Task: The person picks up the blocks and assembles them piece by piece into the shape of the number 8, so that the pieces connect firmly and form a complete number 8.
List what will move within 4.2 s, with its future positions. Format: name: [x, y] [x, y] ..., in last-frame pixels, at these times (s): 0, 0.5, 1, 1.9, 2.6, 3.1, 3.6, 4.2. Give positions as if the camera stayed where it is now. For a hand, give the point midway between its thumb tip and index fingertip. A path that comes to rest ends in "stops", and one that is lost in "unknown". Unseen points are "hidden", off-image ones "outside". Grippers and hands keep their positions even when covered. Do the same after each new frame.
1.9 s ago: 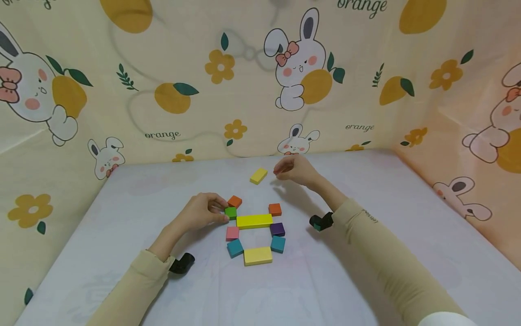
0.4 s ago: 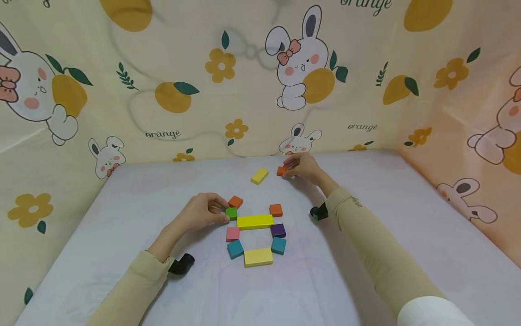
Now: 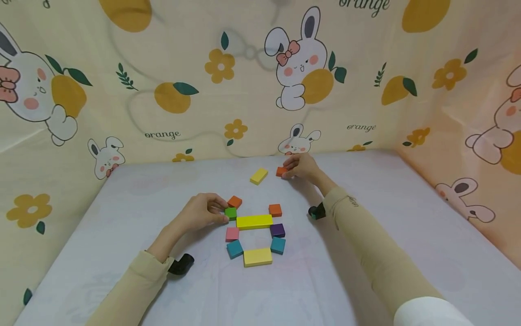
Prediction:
small orange block: [282, 171] [279, 171] [268, 190] [268, 197] stops
right hand: [288, 170] [284, 171] [274, 188] [275, 193] [275, 194] [274, 195] [275, 190] [275, 169]

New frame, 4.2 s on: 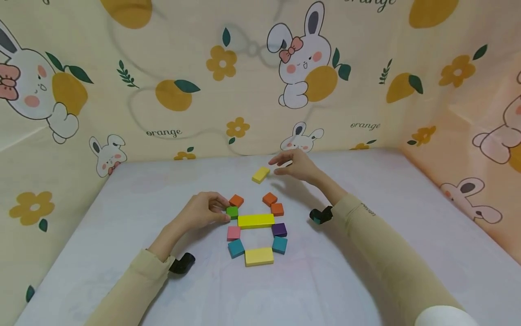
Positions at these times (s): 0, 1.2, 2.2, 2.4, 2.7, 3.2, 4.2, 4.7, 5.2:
pale yellow rectangular block: [261, 175] [261, 174] [264, 176] [258, 180] [252, 188] [252, 192] stops
right hand: [277, 168] [267, 171] [271, 175] [267, 178] [261, 185] [259, 189] [261, 190] [273, 192] [276, 193]

